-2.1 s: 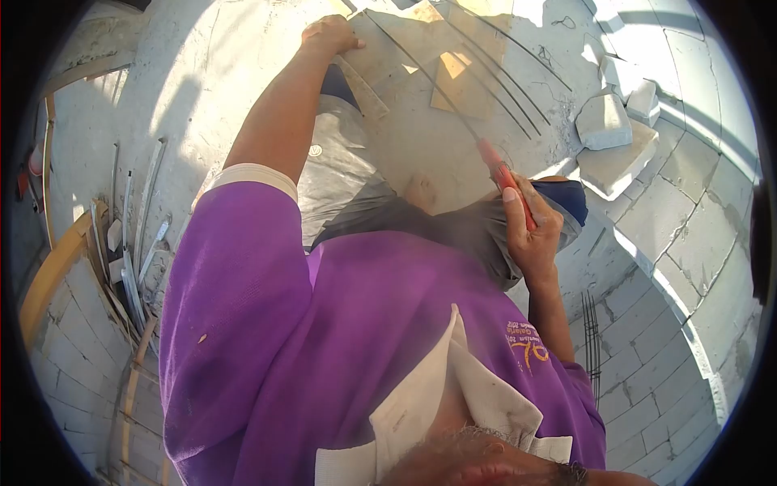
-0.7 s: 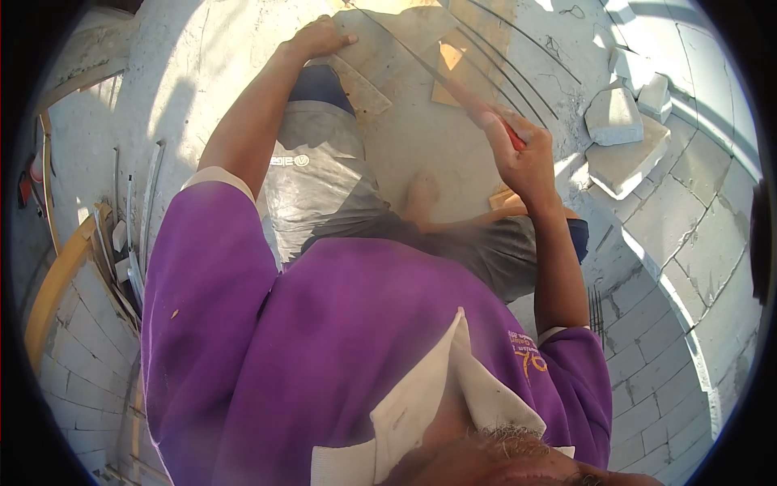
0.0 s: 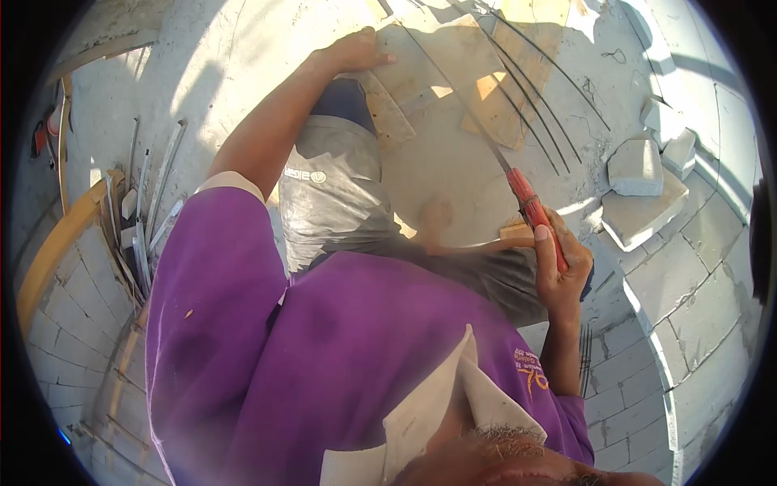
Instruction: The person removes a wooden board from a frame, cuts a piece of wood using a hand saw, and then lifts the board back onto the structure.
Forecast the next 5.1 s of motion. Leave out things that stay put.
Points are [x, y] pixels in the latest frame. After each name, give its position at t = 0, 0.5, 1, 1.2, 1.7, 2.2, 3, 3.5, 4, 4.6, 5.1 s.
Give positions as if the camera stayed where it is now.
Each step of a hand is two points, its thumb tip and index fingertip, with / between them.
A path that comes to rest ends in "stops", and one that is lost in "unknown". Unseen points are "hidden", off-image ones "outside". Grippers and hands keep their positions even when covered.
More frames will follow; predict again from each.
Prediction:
hand saw with red handle: [488, 140] [478, 140] [466, 116] [490, 154] [468, 128] [462, 118] [479, 144] [493, 175] [469, 132] [492, 162] [480, 152]
right hand: [540, 219]/[541, 194] [509, 199]/[513, 180] [492, 152]/[497, 135] [531, 232]/[535, 208] [505, 182]/[505, 165] [485, 168]/[490, 153] [510, 200]/[514, 181] [514, 236]/[520, 213] [497, 186]/[503, 169] [519, 221]/[522, 203] [507, 199]/[511, 181]

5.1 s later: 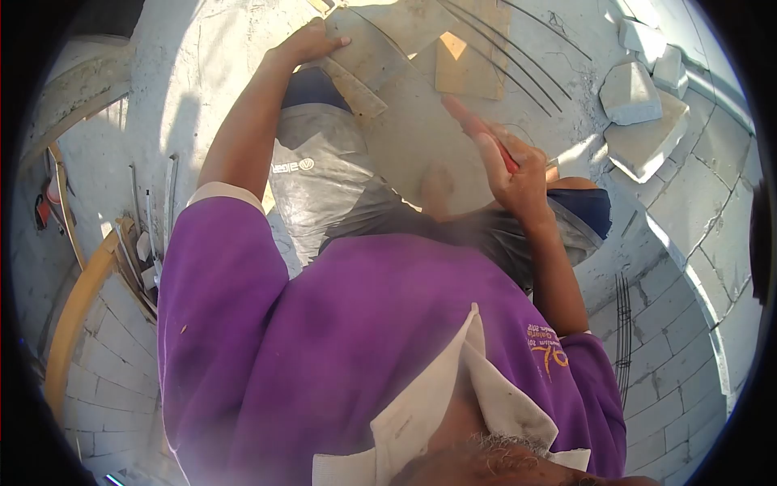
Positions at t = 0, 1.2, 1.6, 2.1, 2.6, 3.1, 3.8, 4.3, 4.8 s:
hand saw with red handle: [442, 95] [424, 78] [446, 80] [453, 97] [463, 115] [430, 80] [437, 92] [434, 84] [450, 95]
long wooden board: [359, 85] [357, 93] [353, 88] [355, 94] [353, 96] [352, 99] [349, 92] [351, 91] [357, 94]
right hand: [484, 135]/[485, 116] [462, 107]/[466, 93] [487, 117]/[488, 101] [496, 152]/[496, 132] [507, 167]/[506, 145] [475, 123]/[478, 106] [493, 140]/[494, 120] [476, 122]/[476, 104] [488, 142]/[491, 122]

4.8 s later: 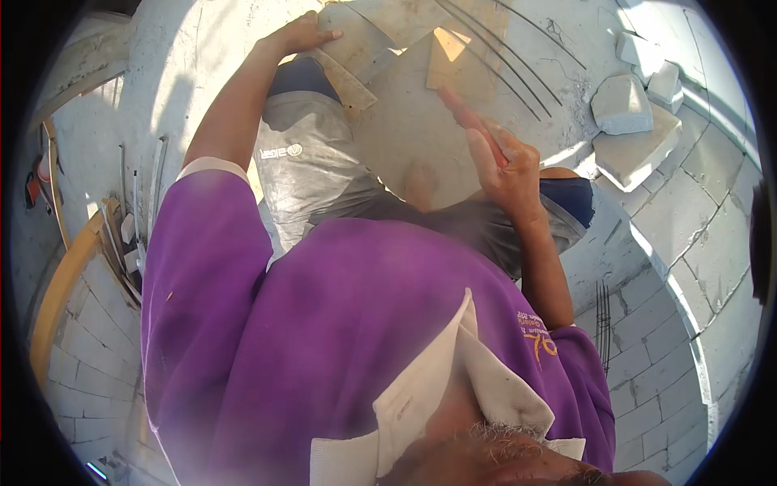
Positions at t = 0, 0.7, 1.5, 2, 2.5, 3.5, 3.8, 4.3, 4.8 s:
hand saw with red handle: [439, 90] [445, 99] [466, 88] [447, 79] [448, 90] [445, 73] [456, 98] [403, 132] [407, 127]
long wooden board: [350, 83] [208, 237] [347, 92] [342, 92] [361, 79] [361, 75] [357, 98] [216, 227] [201, 231]
left hand: [342, 32]/[319, 25] [260, 98]/[251, 98] [315, 5]/outside [365, 25]/[335, 7] [372, 44]/[351, 17] [370, 30]/[334, 5] [265, 67]/[264, 86] [258, 109]/[253, 128] [265, 109]/[255, 121]
right hand: [473, 137]/[479, 118] [513, 154]/[510, 136] [509, 127]/[511, 114] [490, 118]/[494, 105] [480, 144]/[488, 127] [481, 130]/[488, 111] [480, 143]/[488, 125] [437, 179]/[447, 157] [450, 185]/[458, 166]

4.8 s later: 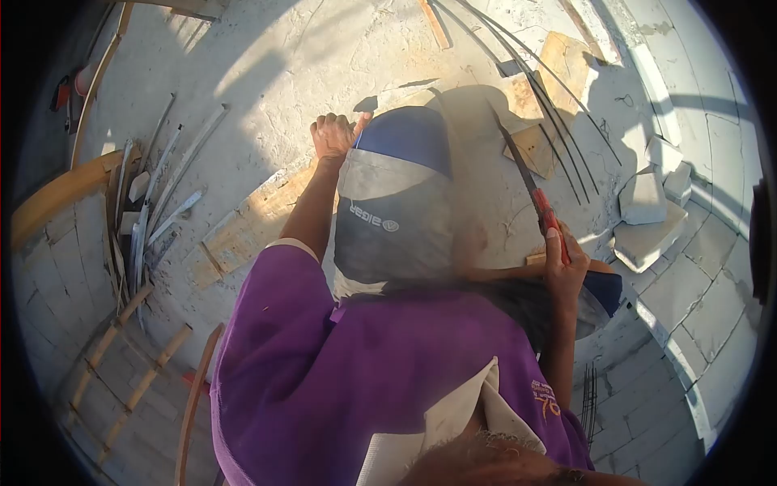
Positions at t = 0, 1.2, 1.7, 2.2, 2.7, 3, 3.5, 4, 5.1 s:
hand saw with red handle: [526, 176] [541, 174] [553, 181] [542, 188] [565, 190] [553, 175] [556, 173] [562, 173] [579, 221]
long wooden board: [285, 200] [507, 122] [514, 150] [516, 160] [512, 157] [521, 156] [520, 151] [519, 150] [518, 161]
left hand: [367, 118]/[344, 127] [446, 86]/[435, 85] [466, 108]/[444, 98] [458, 98]/[438, 87] [453, 99]/[440, 92] [460, 99]/[446, 91] [459, 97]/[443, 87] [462, 104]/[447, 94] [457, 109]/[438, 102]
right hand: [552, 230]/[555, 218] [556, 233]/[563, 218] [578, 229]/[577, 214] [559, 244]/[563, 224] [576, 247]/[583, 227] [566, 223]/[570, 206] [571, 221]/[574, 203] [577, 225]/[580, 211] [599, 278]/[604, 262]

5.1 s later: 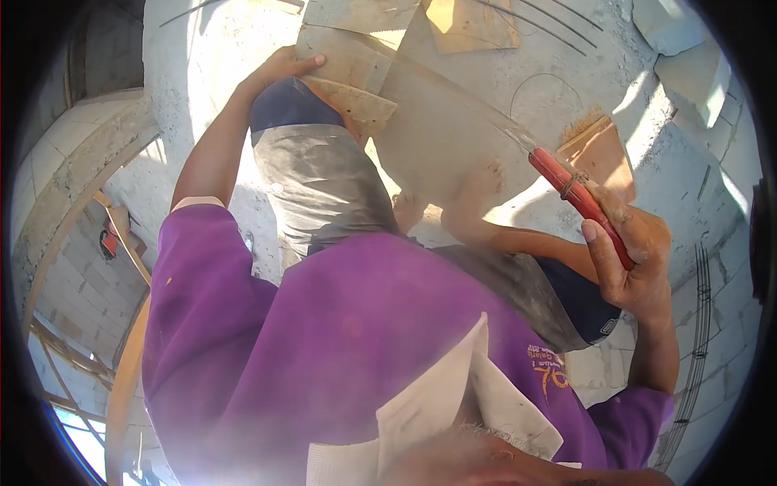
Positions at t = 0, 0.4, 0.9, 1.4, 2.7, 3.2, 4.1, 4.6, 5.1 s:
hand saw with red handle: [504, 124] [512, 112] [476, 97] [438, 82] [441, 85] [441, 63] [450, 75] [504, 84] [519, 99]
left hand: [329, 66]/[323, 66] [320, 61]/[313, 62] [322, 57]/[316, 57] [330, 63]/[322, 61] [326, 57]/[318, 53] [325, 49]/[317, 42] [323, 59]/[319, 65] [319, 62]/[309, 62] [325, 61]/[316, 67]
right hand: [587, 216]/[591, 179] [580, 181]/[575, 144] [547, 156]/[543, 128] [506, 149]/[508, 121] [516, 126]/[513, 101] [504, 107]/[499, 87] [523, 145]/[520, 114] [545, 148]/[541, 114] [569, 151]/[562, 123]

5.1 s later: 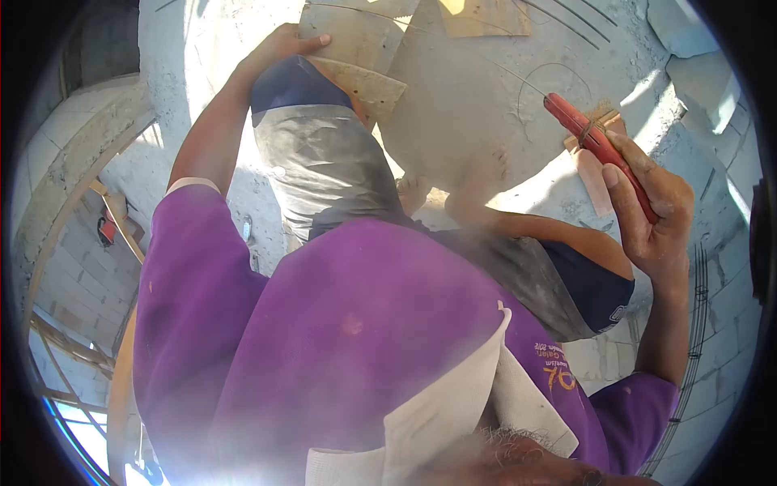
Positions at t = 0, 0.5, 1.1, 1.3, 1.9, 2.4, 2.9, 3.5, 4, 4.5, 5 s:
hand saw with red handle: [532, 87] [443, 68] outside outside outside outside outside outside hidden hidden hidden
long wooden board: [367, 85] [366, 85] [356, 73] [359, 74] [302, 133] [341, 66] [238, 242] [150, 416] [144, 483] outside outside
left hand: [330, 40]/[320, 46] [328, 40]/[319, 30] [319, 42]/[314, 39] [316, 45]/[305, 42] [322, 41]/[306, 45] [317, 39]/[295, 29] [270, 56]/[252, 43] [100, 390]/[87, 365] [142, 483]/[134, 475] outside outside
right hand: [590, 150]/[584, 121] [525, 123]/[520, 101] [637, 101]/[648, 74] [595, 54]/[600, 19] [597, 232]/[538, 206] [428, 214]/[445, 142] [408, 178]/[450, 87] [442, 404]/[485, 291] unknown

